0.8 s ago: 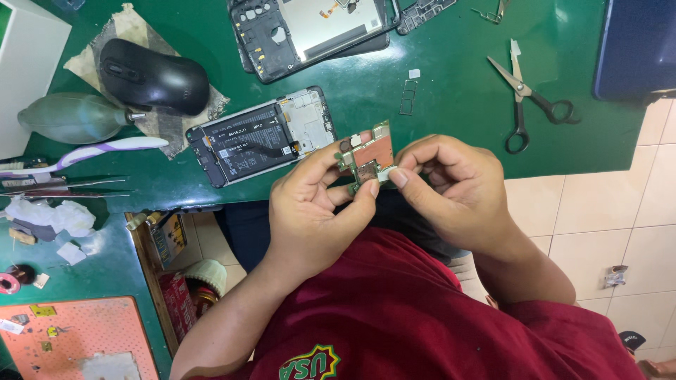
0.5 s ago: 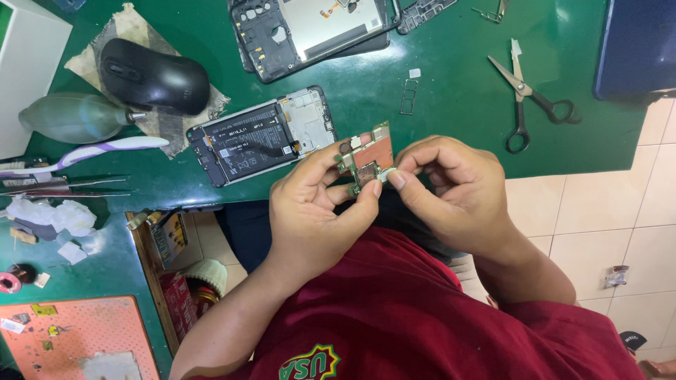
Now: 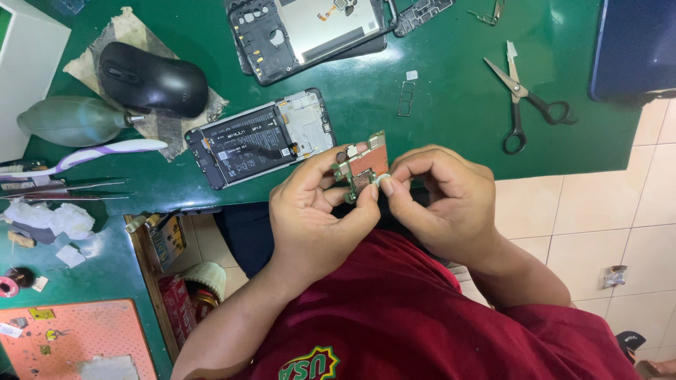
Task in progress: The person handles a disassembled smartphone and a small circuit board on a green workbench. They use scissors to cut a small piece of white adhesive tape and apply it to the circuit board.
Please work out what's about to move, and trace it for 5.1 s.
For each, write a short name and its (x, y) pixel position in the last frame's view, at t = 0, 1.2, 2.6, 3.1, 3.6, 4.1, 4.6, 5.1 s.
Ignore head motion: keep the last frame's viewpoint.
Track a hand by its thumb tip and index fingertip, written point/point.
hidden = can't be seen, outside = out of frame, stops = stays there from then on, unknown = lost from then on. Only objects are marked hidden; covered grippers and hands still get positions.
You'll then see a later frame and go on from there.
small piece of white tape: (380, 179) (376, 175) (381, 184) (385, 184) (389, 183) (389, 185) stops
left hand: (376, 188)/(360, 148) (369, 184)/(355, 144) (375, 190)/(361, 149) (378, 194)/(366, 150) (371, 188)/(373, 156) (373, 197)/(374, 169) (367, 195)/(369, 171) (371, 198)/(378, 175)
right hand: (385, 178)/(395, 184) (382, 174)/(392, 177) (404, 175)/(400, 175) (389, 189)/(394, 185) (398, 179)/(401, 174) (397, 184)/(404, 179) (385, 191)/(393, 188) (386, 192)/(397, 193)

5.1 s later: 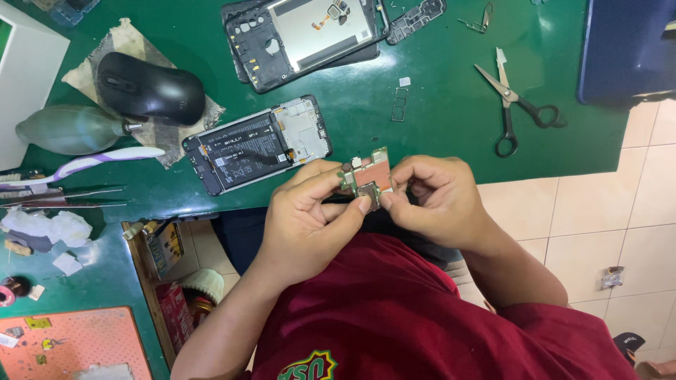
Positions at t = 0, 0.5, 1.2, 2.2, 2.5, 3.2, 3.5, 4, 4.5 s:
small circuit board with copper shield: (368, 177) (367, 178) (367, 181) (364, 174) (367, 176) (361, 185) (385, 187) (469, 182) (478, 137)
small piece of white tape: (386, 193) (385, 196) (385, 201) (384, 192) (386, 190) (379, 207) (392, 212) hidden hidden
left hand: (366, 202)/(373, 179) (364, 200)/(369, 174) (364, 204)/(363, 175) (360, 196)/(356, 171) (365, 201)/(359, 173) (359, 203)/(360, 174) (375, 208)/(359, 149) (412, 193)/(397, 134) (301, 178)/(280, 94)
right hand: (382, 196)/(392, 197) (387, 200)/(387, 195) (404, 191)/(392, 196) (394, 186)/(387, 190) (383, 195)/(386, 193) (411, 176)/(403, 167) (409, 179)/(410, 136) (466, 189)/(474, 178) (469, 153)/(477, 136)

